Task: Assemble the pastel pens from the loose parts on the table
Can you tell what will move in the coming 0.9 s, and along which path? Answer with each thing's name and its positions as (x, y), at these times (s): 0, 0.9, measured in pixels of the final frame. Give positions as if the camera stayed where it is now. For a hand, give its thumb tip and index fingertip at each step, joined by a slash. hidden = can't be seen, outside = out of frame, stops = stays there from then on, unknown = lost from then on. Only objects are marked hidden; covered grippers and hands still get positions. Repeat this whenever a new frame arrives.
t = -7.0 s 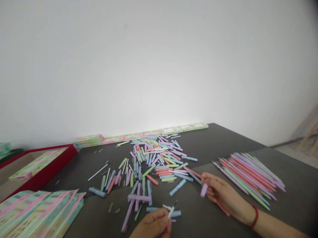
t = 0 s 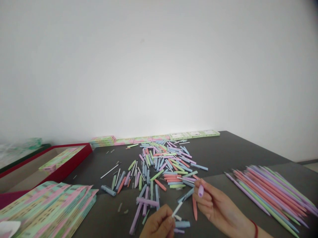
white pen refill: (176, 211) (144, 183)
left hand: (175, 215)/(172, 229) (147, 186)/(148, 195)
right hand: (197, 184)/(197, 194) (173, 205)/(173, 206)

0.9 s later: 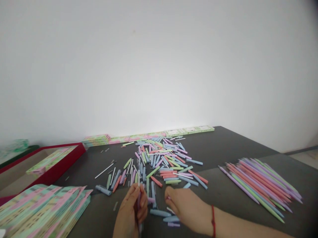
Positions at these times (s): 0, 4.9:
right hand: (169, 201)/(169, 202) (171, 166)/(174, 173)

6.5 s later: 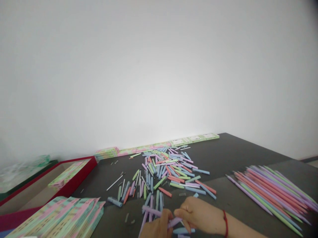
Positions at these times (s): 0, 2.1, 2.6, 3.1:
purple pen barrel: (167, 227) (168, 226) (159, 192) (138, 208)
purple pen tip section: (175, 221) (181, 230) (169, 211) (156, 228)
right hand: (177, 211)/(190, 232) (174, 223)/(176, 233) (166, 216)/(169, 230) unknown

